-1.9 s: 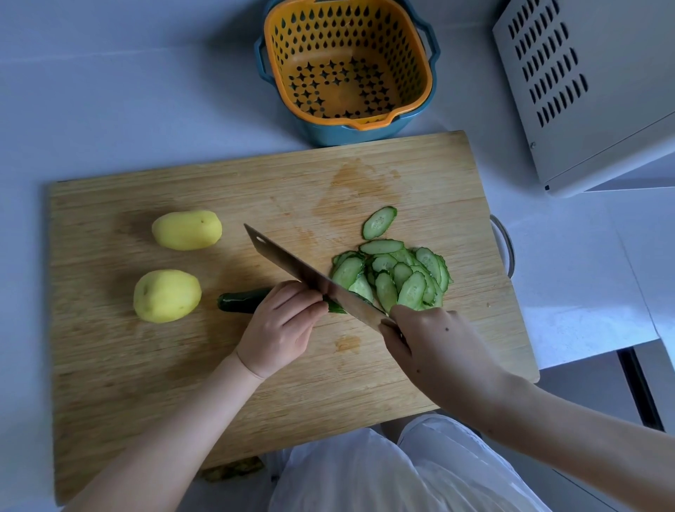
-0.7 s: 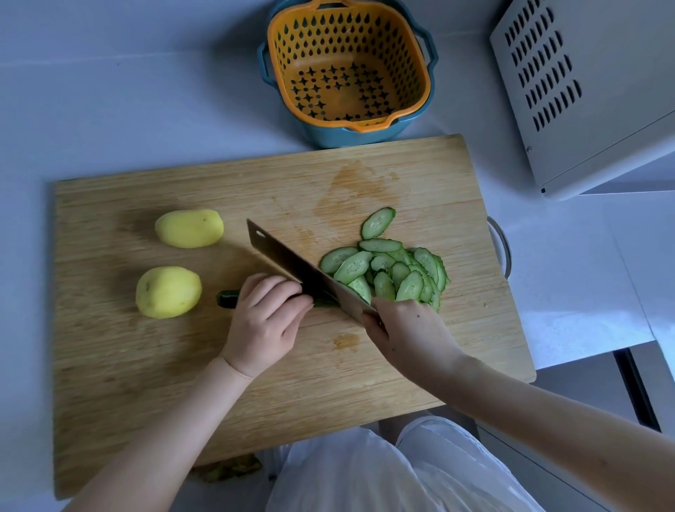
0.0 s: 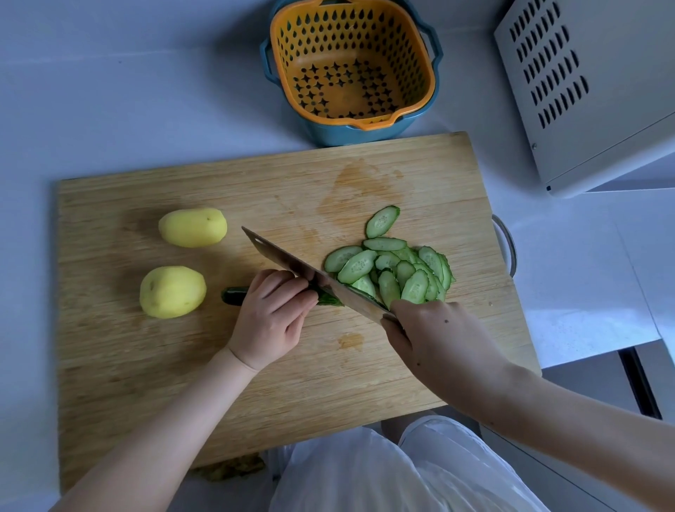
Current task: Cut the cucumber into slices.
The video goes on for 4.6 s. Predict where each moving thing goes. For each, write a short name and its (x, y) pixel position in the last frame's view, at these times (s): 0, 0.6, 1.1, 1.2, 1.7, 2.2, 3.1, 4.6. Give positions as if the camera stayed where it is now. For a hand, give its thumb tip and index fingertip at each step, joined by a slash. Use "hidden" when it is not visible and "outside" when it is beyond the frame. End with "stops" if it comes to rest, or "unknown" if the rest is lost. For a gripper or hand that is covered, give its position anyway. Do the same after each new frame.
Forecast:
steel cleaver with wooden handle: (322, 281) (307, 278) (314, 275) (312, 275) (319, 272) (304, 275) (312, 274) (296, 278)
left hand: (312, 293)/(316, 289) (310, 294)/(316, 292) (310, 294)/(314, 292) (310, 294)/(315, 292) (309, 295)/(314, 292) (310, 294)/(314, 290) (299, 296)/(310, 293) (305, 294)/(299, 290)
right hand: (382, 310)/(403, 329) (360, 303)/(375, 319) (376, 311)/(400, 332) (374, 308)/(396, 328) (379, 312)/(407, 332) (350, 299)/(369, 318) (364, 301)/(385, 323) (350, 305)/(372, 328)

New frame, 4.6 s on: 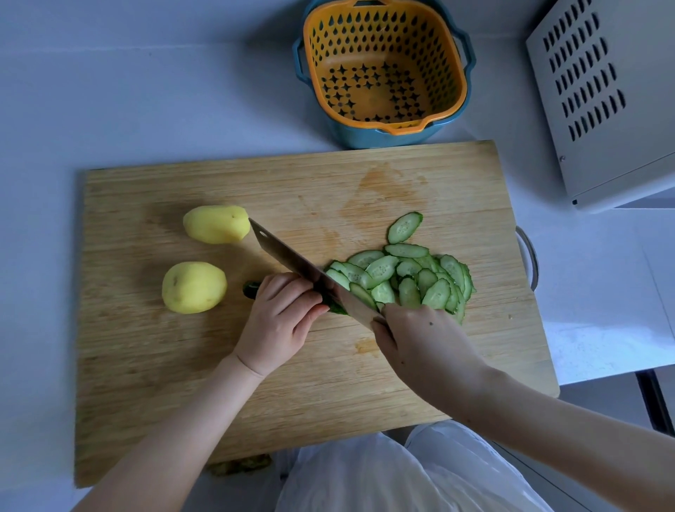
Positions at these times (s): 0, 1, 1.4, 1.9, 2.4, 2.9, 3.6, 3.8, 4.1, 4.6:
steel cleaver with wooden handle: (321, 282) (317, 273) (323, 277) (321, 270) (309, 278) (313, 277) (313, 271) (308, 276) stops
left hand: (326, 297)/(320, 293) (312, 295)/(315, 294) (306, 297)/(314, 295) (306, 297)/(316, 293) (308, 296)/(317, 293) (309, 293)/(314, 292) (303, 292)/(311, 291) (304, 293)/(310, 291) (303, 291)/(307, 290) (303, 294)/(302, 294)
right hand: (373, 312)/(397, 337) (363, 305)/(387, 330) (377, 312)/(406, 341) (369, 309)/(390, 334) (359, 308)/(383, 334) (368, 315)/(394, 344) (367, 313)/(392, 340) (362, 313)/(386, 340) (352, 308)/(369, 330) (360, 312)/(381, 339)

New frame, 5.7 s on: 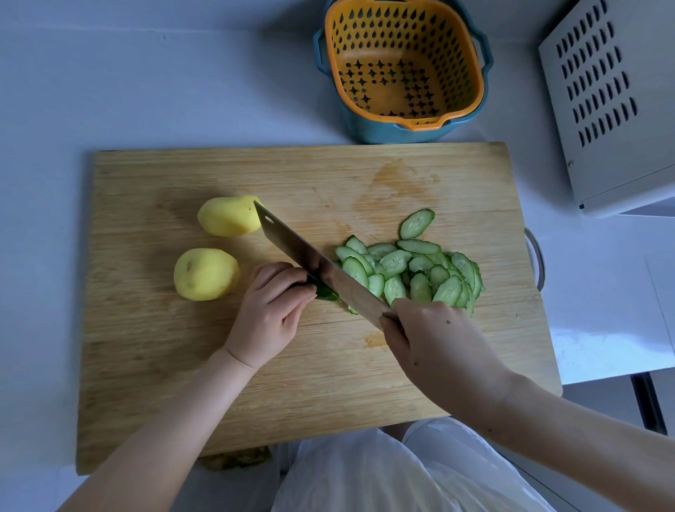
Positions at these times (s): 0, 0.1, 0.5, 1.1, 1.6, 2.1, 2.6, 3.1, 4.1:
steel cleaver with wooden handle: (325, 270) (324, 269) (324, 265) (309, 268) (317, 269) (319, 270) (312, 270) (314, 270) (304, 269)
dark green cucumber: (297, 285) (298, 284) (296, 284) (294, 284) (293, 285) (292, 285) (291, 285) (290, 284) (283, 284)
left hand: (310, 285)/(311, 286) (310, 286)/(312, 287) (309, 282)/(309, 283) (309, 282)/(309, 283) (310, 283)/(312, 283) (309, 285)/(308, 284) (299, 284)/(307, 286) (299, 281)/(307, 283) (299, 281)/(298, 283)
right hand: (380, 307)/(408, 338) (379, 305)/(406, 336) (373, 308)/(394, 335) (359, 304)/(376, 323) (371, 306)/(398, 335) (375, 312)/(398, 341) (358, 304)/(378, 330) (367, 306)/(389, 335) (352, 305)/(369, 324)

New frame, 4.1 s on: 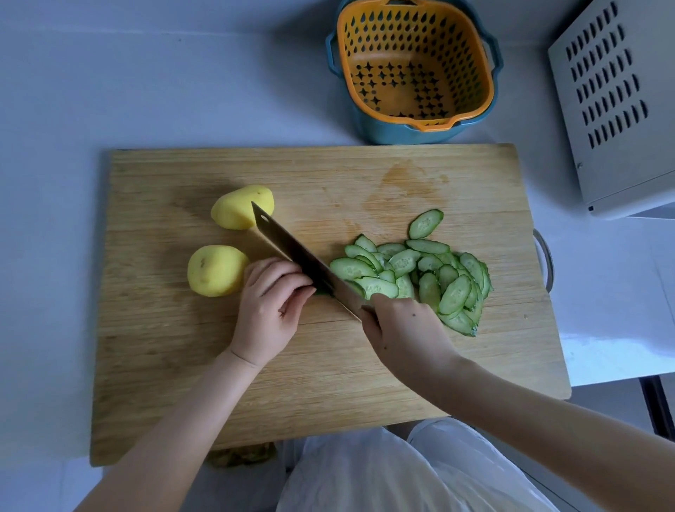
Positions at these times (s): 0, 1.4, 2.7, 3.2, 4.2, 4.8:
steel cleaver with wooden handle: (315, 267) (312, 270) (312, 267) (329, 267) (345, 302) (385, 346)
left hand: (309, 278)/(308, 280) (303, 279)/(308, 280) (304, 279)/(304, 278) (289, 308)/(289, 294) (259, 344)/(258, 348) (400, 321)/(375, 269)
right hand: (362, 303)/(379, 322) (369, 306)/(396, 336) (359, 306)/(378, 330) (366, 295)/(389, 316) (403, 331)/(422, 336) (462, 318)/(461, 332)

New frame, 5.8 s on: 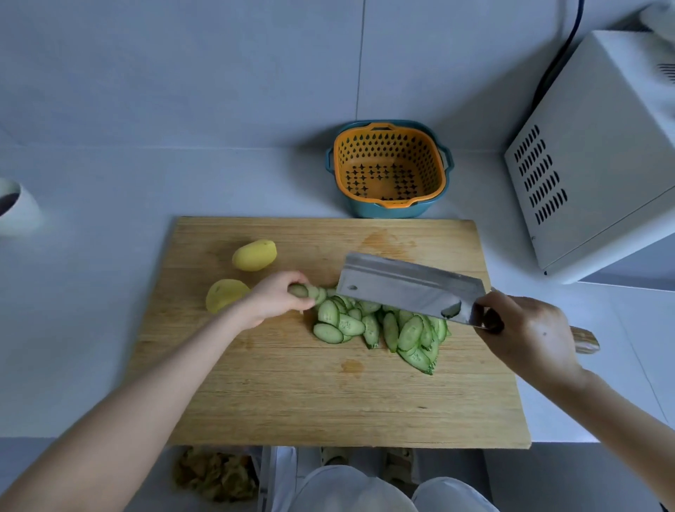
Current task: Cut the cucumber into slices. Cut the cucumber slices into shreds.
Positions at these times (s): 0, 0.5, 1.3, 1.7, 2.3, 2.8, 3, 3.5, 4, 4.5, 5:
steel cleaver with wooden handle: (427, 291) (421, 282) (426, 278) (476, 285) (474, 312) (467, 313) (465, 314) (468, 311) (439, 304) (460, 312) (440, 314)
left hand: (316, 301)/(315, 288) (340, 336)/(322, 319) (355, 311)/(356, 308) (321, 331)/(321, 331) (423, 337)/(417, 297) (387, 286)/(390, 270) (398, 285)/(406, 279) (403, 355)/(422, 341) (420, 320)/(420, 313) (429, 311)/(431, 308) (424, 323)/(416, 324)
right hand: (492, 322)/(487, 317) (472, 324)/(476, 318) (473, 323)/(482, 322) (504, 326)/(516, 326) (489, 356)/(496, 365) (484, 359)/(490, 365) (484, 361)/(489, 363) (484, 353)/(490, 364) (464, 347)/(467, 357) (479, 356)/(485, 372) (471, 355)/(468, 369)

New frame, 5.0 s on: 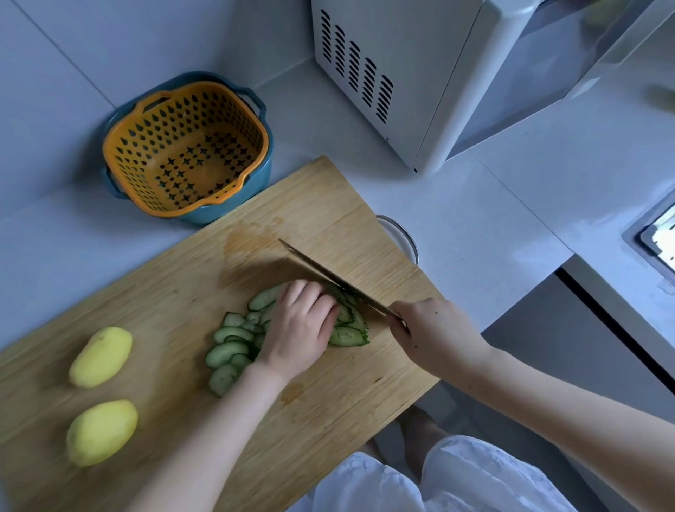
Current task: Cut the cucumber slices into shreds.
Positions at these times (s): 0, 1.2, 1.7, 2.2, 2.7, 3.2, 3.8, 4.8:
steel cleaver with wooden handle: (342, 284) (328, 288) (324, 290) (331, 290) (337, 289) (337, 292) (335, 292) (340, 296)
right hand: (390, 308)/(396, 319) (394, 320)/(392, 330) (391, 319)/(394, 333) (395, 326)/(398, 339) (386, 316)/(400, 337) (400, 330)/(404, 346) (395, 328)/(402, 346) (396, 336)/(419, 359)

